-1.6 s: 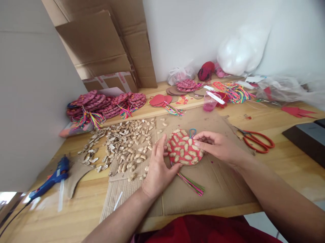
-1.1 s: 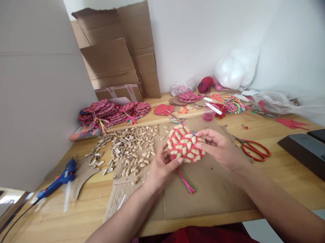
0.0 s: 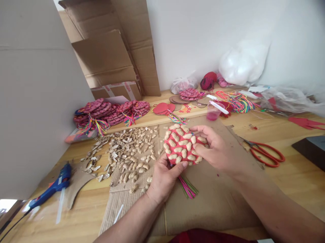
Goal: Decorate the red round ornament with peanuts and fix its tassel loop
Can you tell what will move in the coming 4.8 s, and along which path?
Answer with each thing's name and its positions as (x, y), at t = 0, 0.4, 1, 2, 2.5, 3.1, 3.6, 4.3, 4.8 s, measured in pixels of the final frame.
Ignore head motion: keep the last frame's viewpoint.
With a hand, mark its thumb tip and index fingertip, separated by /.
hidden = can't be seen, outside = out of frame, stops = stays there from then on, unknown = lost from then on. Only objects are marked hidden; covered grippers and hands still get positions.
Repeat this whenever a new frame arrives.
red round peanut-covered ornament with tassel: (184, 145) (178, 142) (173, 139) (181, 143) (186, 147) (191, 153) (196, 160) (183, 146) (182, 147)
left hand: (188, 161)/(183, 153) (182, 156)/(176, 153) (177, 152)/(172, 149) (181, 158)/(177, 153) (183, 160)/(180, 156) (185, 164)/(182, 161) (189, 171)/(185, 167) (183, 157)/(178, 156) (177, 157)/(173, 156)
right hand: (193, 146)/(189, 131) (196, 138)/(191, 130) (190, 140)/(194, 147) (213, 120)/(206, 119) (204, 130)/(213, 142) (213, 121)/(205, 131) (213, 122)/(219, 138) (259, 102)/(250, 110) (250, 101)/(245, 117)

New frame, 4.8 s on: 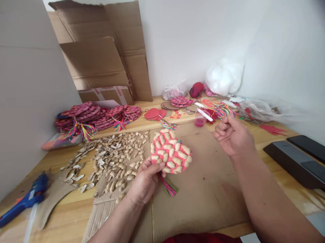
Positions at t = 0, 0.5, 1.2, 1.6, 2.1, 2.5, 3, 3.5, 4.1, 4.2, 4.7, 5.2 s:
red round peanut-covered ornament with tassel: (171, 153) (165, 147) (170, 154) (172, 157) (172, 157) (170, 153) (176, 155) (178, 156) (182, 152) stops
left hand: (166, 162)/(162, 161) (164, 158)/(159, 158) (171, 161)/(167, 160) (171, 161)/(166, 157) (169, 161)/(165, 156) (166, 159)/(163, 156) (178, 169)/(174, 160) (179, 175)/(176, 163) (201, 160)/(197, 167) (221, 144)/(219, 148) (241, 122)/(236, 128) (232, 127)/(227, 128)
right hand: (228, 111)/(225, 124) (205, 146)/(209, 143) (193, 133)/(193, 136) (209, 136)/(210, 138) (213, 151)/(214, 154) (212, 160)/(212, 161) (221, 147)/(220, 149) (234, 121)/(235, 122) (247, 112)/(241, 114) (246, 114)/(242, 119) (253, 116)/(252, 119) outside/(322, 90)

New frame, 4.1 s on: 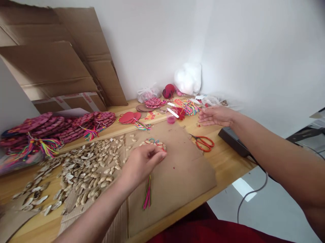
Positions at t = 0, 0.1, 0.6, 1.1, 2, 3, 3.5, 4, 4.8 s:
red round peanut-covered ornament with tassel: (154, 145) (154, 145) (154, 145) (154, 145) (154, 145) (154, 145) (154, 145) (146, 153) (133, 148)
left hand: (165, 152)/(163, 158) (180, 136)/(179, 140) (200, 116)/(197, 121) (196, 121)/(193, 122) (195, 123)/(198, 119) (186, 127)/(188, 123) (134, 161)/(131, 151) (138, 161)/(131, 151) (125, 157)/(127, 153)
right hand: (200, 107)/(198, 109) (200, 109)/(199, 113) (204, 110)/(204, 112) (238, 84)/(236, 88) (272, 71)/(268, 70) (212, 125)/(215, 122) (169, 146)/(168, 142) (157, 142)/(162, 140) (148, 142)/(149, 137)

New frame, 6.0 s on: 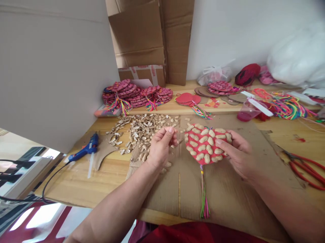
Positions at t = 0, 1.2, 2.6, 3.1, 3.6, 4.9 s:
red round peanut-covered ornament with tassel: (207, 144) (205, 140) (203, 130) (202, 132) (201, 133) (208, 150)
left hand: (175, 127)/(175, 133) (193, 144)/(188, 134) (186, 135)/(185, 136) (181, 132)/(181, 130) (189, 138)/(183, 128) (183, 141)/(185, 142)
right hand: (215, 139)/(215, 133) (220, 137)/(216, 131) (217, 139)/(215, 138) (217, 140)/(214, 139) (214, 143)/(212, 139) (205, 153)/(203, 147)

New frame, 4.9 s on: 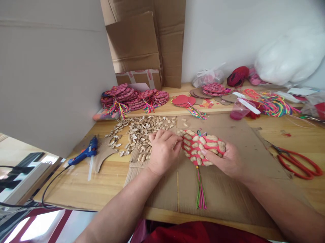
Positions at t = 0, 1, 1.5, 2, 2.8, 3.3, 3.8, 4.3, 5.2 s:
red round peanut-covered ornament with tassel: (203, 148) (206, 142) (203, 142) (200, 141) (200, 140) (199, 140) (197, 139) (198, 136) (207, 131)
left hand: (180, 141)/(182, 142) (166, 126)/(164, 130) (183, 135)/(182, 131) (190, 143)/(180, 131) (191, 143)/(180, 129) (190, 143)/(180, 130) (189, 141)/(179, 131) (194, 147)/(188, 136) (165, 126)/(168, 133)
right hand: (201, 151)/(199, 146) (208, 141)/(205, 132) (210, 137)/(205, 132) (209, 140)/(202, 134) (211, 139)/(206, 138) (210, 137)/(204, 138) (206, 141)/(203, 143) (203, 144)/(203, 142) (212, 136)/(211, 135)

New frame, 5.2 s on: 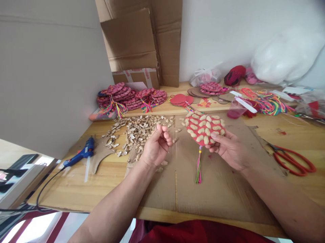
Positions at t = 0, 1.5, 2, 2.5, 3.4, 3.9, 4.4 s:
red round peanut-covered ornament with tassel: (205, 130) (201, 132) (203, 130) (202, 133) (203, 135) (202, 139) (205, 147)
left hand: (162, 124)/(166, 132) (188, 143)/(186, 127) (180, 139)/(185, 149) (165, 127)/(170, 134) (182, 138)/(182, 132) (178, 137)/(176, 126) (187, 150)/(187, 141)
right hand: (210, 135)/(209, 134) (208, 138)/(207, 135) (209, 137)/(209, 135) (209, 138)/(208, 136) (204, 141)/(205, 139) (202, 144)/(201, 138) (206, 146)/(204, 141)

